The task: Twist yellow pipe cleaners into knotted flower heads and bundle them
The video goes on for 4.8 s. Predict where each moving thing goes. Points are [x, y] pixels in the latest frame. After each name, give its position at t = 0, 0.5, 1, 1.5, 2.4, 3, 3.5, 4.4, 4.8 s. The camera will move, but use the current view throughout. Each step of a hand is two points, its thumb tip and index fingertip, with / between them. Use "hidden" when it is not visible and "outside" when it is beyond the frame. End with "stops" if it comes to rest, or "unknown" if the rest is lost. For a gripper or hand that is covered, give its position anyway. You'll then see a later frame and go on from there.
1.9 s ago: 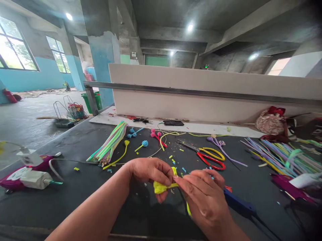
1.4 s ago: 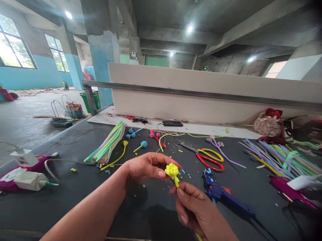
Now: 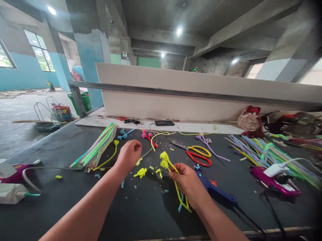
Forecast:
yellow pipe cleaner flower: [173, 167] [175, 164] [175, 165] [181, 163] [174, 162] [176, 158] [176, 158] [184, 155] [179, 157]
yellow pipe cleaner flower: [174, 179] [172, 178] [166, 177] [172, 182] [171, 188] [168, 181] [167, 178] [177, 173] [171, 178]
left hand: [141, 148]/[142, 148] [173, 169]/[172, 170] [172, 168]/[169, 171] [178, 178]/[178, 184] [178, 172]/[177, 185] [177, 176]/[173, 179] [176, 174]/[170, 180] [180, 175]/[175, 180] [179, 170]/[173, 174]
right hand: [168, 173]/[171, 171] [170, 170]/[178, 169] [172, 169]/[177, 160] [176, 171]/[183, 155] [179, 172]/[183, 153] [178, 171]/[185, 154] [177, 171]/[184, 153] [193, 163]/[191, 149] [187, 166]/[186, 151]

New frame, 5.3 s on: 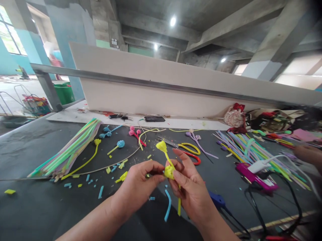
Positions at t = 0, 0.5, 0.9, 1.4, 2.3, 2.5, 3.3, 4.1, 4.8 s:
yellow pipe cleaner flower: [168, 159] [167, 160] [172, 160] [168, 160] [170, 175] [168, 179] [174, 185] [175, 192] [174, 195]
yellow pipe cleaner flower: [161, 175] [161, 178] [165, 178] [160, 179] [151, 173] [155, 188] [139, 221] stops
left hand: [163, 176]/[166, 174] [162, 175]/[163, 183] [166, 178]/[169, 179] [166, 178]/[164, 185] [159, 171]/[159, 176] [159, 176]/[160, 183] [167, 176]/[165, 186] [167, 178]/[164, 191] [162, 183]/[164, 196]
right hand: [173, 169]/[175, 151] [171, 174]/[176, 153] [177, 172]/[181, 152] [173, 174]/[179, 152] [169, 172]/[169, 173] [167, 176]/[167, 183] [176, 170]/[168, 159] [168, 176]/[167, 174] [168, 174]/[167, 173]

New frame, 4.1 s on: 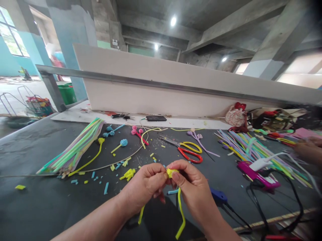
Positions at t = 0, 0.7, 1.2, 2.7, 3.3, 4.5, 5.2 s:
yellow pipe cleaner flower: [178, 187] [178, 190] [178, 191] [180, 187] [209, 172] [177, 165] [177, 168]
yellow pipe cleaner flower: [142, 210] [142, 210] [142, 210] [142, 210] [190, 206] [157, 173] [155, 168]
left hand: [170, 174]/[168, 186] [166, 179]/[168, 192] [171, 174]/[171, 188] [173, 172]/[169, 181] [184, 181]/[181, 187] [163, 162]/[163, 166] [163, 162]/[161, 165]
right hand: [171, 172]/[170, 170] [171, 170]/[171, 170] [175, 170]/[173, 169] [177, 177]/[172, 163] [217, 166]/[213, 165] [179, 159]/[178, 160] [175, 160]/[175, 163]

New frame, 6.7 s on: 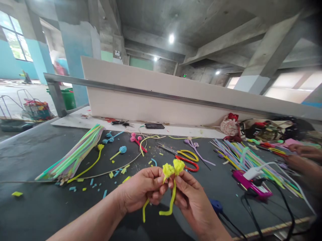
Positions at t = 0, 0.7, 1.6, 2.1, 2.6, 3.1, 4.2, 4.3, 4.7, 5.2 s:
yellow pipe cleaner flower: [175, 184] [179, 188] [176, 179] [181, 188] [177, 189] [176, 188] [178, 188] [178, 188] [179, 188] [179, 192]
yellow pipe cleaner flower: [161, 184] [161, 185] [142, 180] [157, 186] stops
yellow pipe cleaner flower: [93, 164] [93, 164] [93, 164] [102, 150] [139, 156] [158, 178] [169, 178] stops
left hand: [167, 178]/[167, 184] [170, 183]/[165, 183] [159, 171]/[159, 177] [105, 151]/[104, 150] [144, 153]/[141, 155] [169, 175]/[164, 175] [166, 183]/[171, 185] [166, 183]/[170, 185] [174, 182]/[173, 182] [170, 185]/[171, 193]
right hand: [176, 176]/[174, 177] [173, 176]/[171, 173] [173, 171]/[173, 168] [178, 170]/[177, 177] [175, 174]/[172, 177] [173, 176]/[171, 176] [176, 181]/[175, 172] [176, 181]/[176, 173] [178, 180]/[177, 173] [176, 182]/[174, 173]

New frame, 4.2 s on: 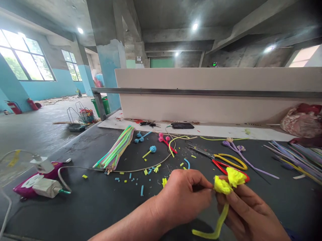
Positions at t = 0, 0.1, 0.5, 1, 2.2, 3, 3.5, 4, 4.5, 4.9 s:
yellow pipe cleaner flower: [227, 202] [227, 202] [229, 202] [229, 208] [226, 207] [232, 211] [231, 211] [227, 208] [229, 208] [233, 216]
yellow pipe cleaner flower: [213, 188] [213, 188] [215, 188] [215, 190] [204, 193] [207, 201] [205, 193] [209, 189] [201, 192] [209, 190]
pink pipe cleaner flower bunch: [166, 141] [166, 141] [166, 141] [166, 141] [169, 133] [179, 135] [172, 152] [169, 152] stops
left hand: [209, 193]/[216, 197] [209, 193]/[215, 196] [221, 194]/[218, 194] [216, 197]/[218, 206] [171, 133]/[171, 132] [184, 142]/[184, 141] [180, 157]/[178, 157] [214, 192]/[212, 189] [216, 187]/[204, 190] [221, 176]/[214, 185]
right hand: [223, 193]/[220, 182] [224, 193]/[222, 183] [227, 193]/[224, 184] [225, 194]/[218, 183] [223, 191]/[213, 185] [227, 196]/[214, 186] [228, 192]/[219, 183] [224, 190]/[217, 185] [228, 191]/[215, 187] [227, 200]/[217, 203]

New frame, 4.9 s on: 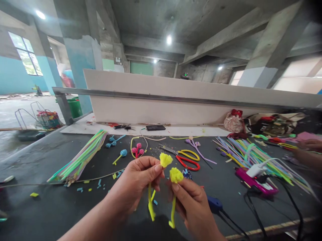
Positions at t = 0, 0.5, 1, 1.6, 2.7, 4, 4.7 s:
yellow pipe cleaner flower: [175, 194] [176, 192] [168, 188] [167, 193] [173, 188] [164, 189] [160, 186]
yellow pipe cleaner flower: [153, 177] [165, 182] [163, 182] [164, 187] [170, 178] [162, 181] [157, 176]
left hand: [164, 165]/[161, 173] [168, 170]/[165, 172] [166, 174]/[163, 174] [167, 179]/[161, 177] [138, 163]/[137, 164] [165, 180]/[162, 180] [161, 174]/[158, 178]
right hand: [172, 183]/[167, 187] [171, 183]/[168, 180] [166, 183]/[163, 185] [164, 181]/[164, 195] [167, 175]/[165, 180] [160, 181]/[162, 195] [159, 181]/[157, 191]

